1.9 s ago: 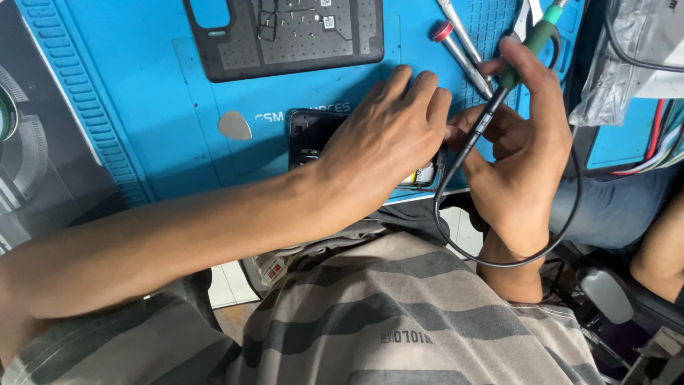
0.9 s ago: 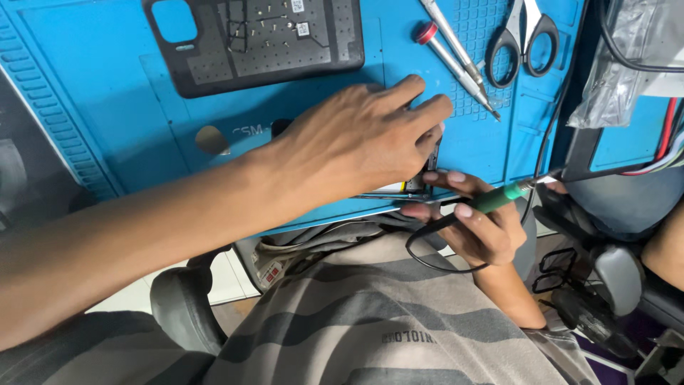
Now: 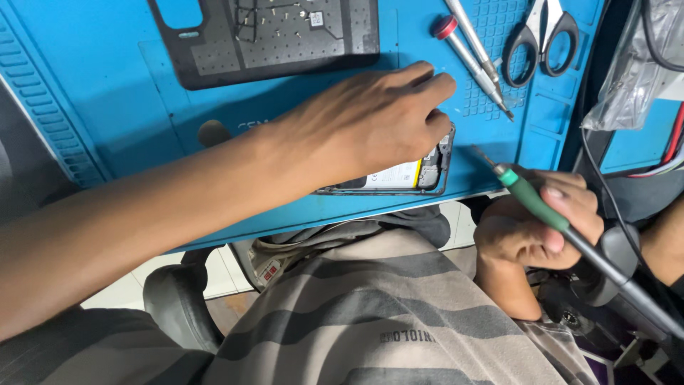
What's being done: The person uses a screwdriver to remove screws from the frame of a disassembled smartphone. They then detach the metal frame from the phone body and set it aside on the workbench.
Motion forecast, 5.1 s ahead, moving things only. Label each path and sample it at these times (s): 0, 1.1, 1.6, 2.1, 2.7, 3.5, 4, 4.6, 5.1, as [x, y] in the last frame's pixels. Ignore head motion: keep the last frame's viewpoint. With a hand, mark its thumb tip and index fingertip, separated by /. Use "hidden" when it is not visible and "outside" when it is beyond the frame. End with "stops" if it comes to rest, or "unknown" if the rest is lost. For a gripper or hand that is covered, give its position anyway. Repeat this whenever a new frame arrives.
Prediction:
green-handled soldering iron: [550, 218] [550, 142] [590, 158] [603, 159] [625, 132] [608, 240] [575, 258] [551, 253] [547, 251]
opened smartphone body: [369, 166] [377, 161] [377, 162] [362, 160] [355, 178] stops
black phone frame with camera cover: [366, 174] [371, 172] [371, 172] [357, 161] [351, 194] [358, 210] stops
left hand: [430, 135]/[418, 123] [429, 129]/[432, 117] [431, 119]/[425, 113] [384, 166]/[421, 118] [405, 214]/[425, 176] [402, 231]/[410, 215] [405, 231]/[408, 215] [404, 235]/[400, 213] [396, 229]/[393, 215]
right hand: [549, 244]/[554, 191] [569, 146]/[542, 131] [620, 177]/[583, 143] [605, 181]/[608, 148] [620, 146]/[623, 132] [590, 227]/[628, 219] [559, 267]/[637, 274] [527, 255]/[564, 232] [512, 243]/[568, 229]

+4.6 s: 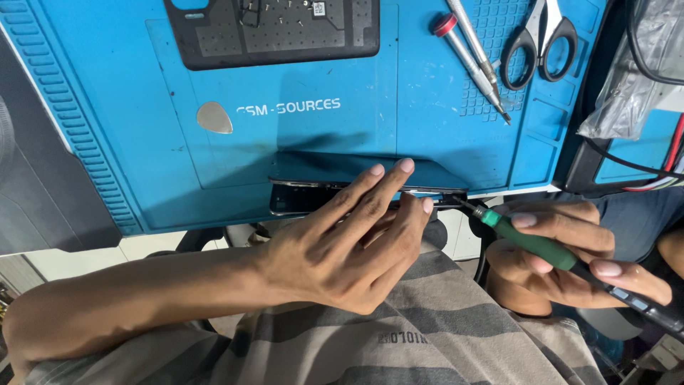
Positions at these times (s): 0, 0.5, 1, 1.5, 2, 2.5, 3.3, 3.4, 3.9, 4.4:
green-handled soldering iron: [556, 255] [552, 253] [541, 257] [547, 254] [549, 252] [550, 251] [554, 253] [553, 253] [542, 258] [552, 244]
left hand: [409, 229]/[406, 207] [401, 222]/[399, 209] [418, 230]/[416, 209] [427, 235]/[428, 210] [428, 233]/[418, 213] [428, 233]/[417, 216] [427, 233]/[413, 218] [427, 232]/[413, 219] [423, 232]/[409, 220] [419, 236]/[408, 225]
right hand: [532, 256]/[570, 234] [517, 244]/[574, 232] [503, 240]/[574, 251] [530, 244]/[591, 256] [552, 257]/[591, 257] [540, 244]/[584, 254] [527, 238]/[580, 247] [530, 247]/[580, 253] [523, 250]/[584, 272] [538, 246]/[593, 238]

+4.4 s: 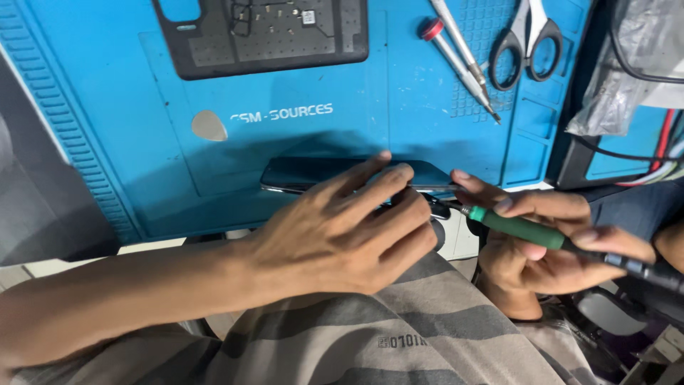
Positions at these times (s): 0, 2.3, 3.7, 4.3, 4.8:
opened smartphone body: [356, 175] [351, 207] [396, 192] stops
black phone frame with camera cover: [361, 201] [329, 201] [367, 192] stops
left hand: [415, 232]/[404, 222] [443, 258]/[462, 188] outside outside [623, 294]/[661, 232]

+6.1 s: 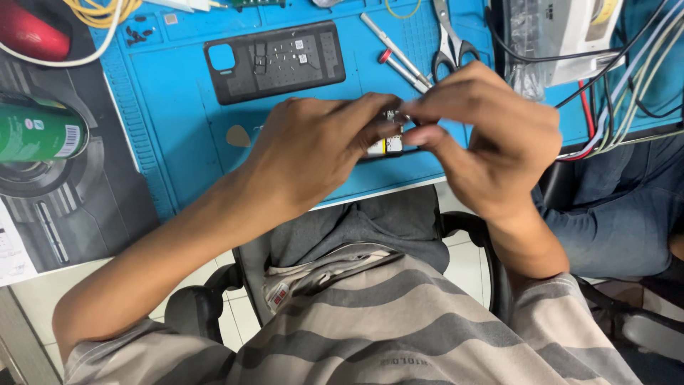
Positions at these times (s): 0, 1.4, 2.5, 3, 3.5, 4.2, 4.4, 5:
black phone frame with camera cover: [355, 130] [382, 140] [381, 132] [383, 133] [390, 145] [386, 161] [385, 165] [378, 152]
left hand: [391, 140]/[386, 107] [403, 135]/[390, 119] [398, 137]/[388, 117] [402, 140]/[386, 125] [401, 143]/[385, 137] [401, 169]/[394, 146] [410, 174]/[407, 146] [383, 127]/[382, 106]
right hand: [404, 138]/[426, 107] [426, 123]/[441, 111] [425, 132]/[431, 111] [415, 130]/[432, 115] [419, 136]/[436, 119] [423, 155]/[443, 131] [420, 159]/[440, 134] [412, 186]/[426, 145]

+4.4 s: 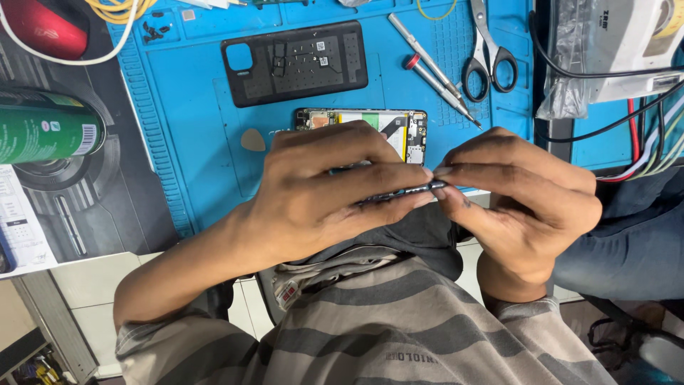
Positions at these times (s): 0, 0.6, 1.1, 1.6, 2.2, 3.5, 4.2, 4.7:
black phone frame with camera cover: [395, 194] [390, 181] [433, 165] [545, 139] [616, 143] [669, 151] [564, 78] [521, 83]
left hand: [422, 203]/[419, 175] [394, 162]/[394, 141] [385, 152]/[397, 139] [431, 211]/[457, 144] [487, 189]/[491, 125] [522, 189]/[534, 128] [500, 166]/[493, 139] [477, 175]/[470, 160]
right hand: [433, 186]/[456, 162] [423, 213]/[440, 170] [468, 182]/[489, 166] [541, 176]/[554, 172] [595, 181]/[602, 185] [653, 188]/[662, 182] [514, 167]/[531, 164] [496, 170]/[531, 145]

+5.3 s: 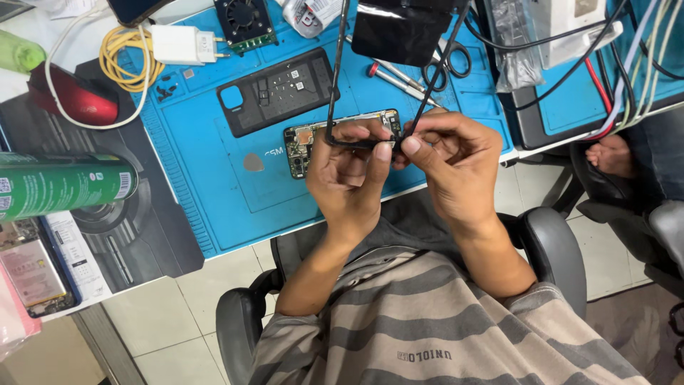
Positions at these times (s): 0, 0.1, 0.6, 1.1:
black phone frame with camera cover: [387, 56] [386, 56] [443, 61] [457, 100]
left hand: [384, 148]/[365, 134] [382, 146]/[363, 129] [379, 136]/[355, 113] [373, 112]/[368, 97]
right hand: [410, 142]/[415, 128] [408, 140]/[412, 128] [402, 135]/[402, 121] [420, 174]/[400, 177]

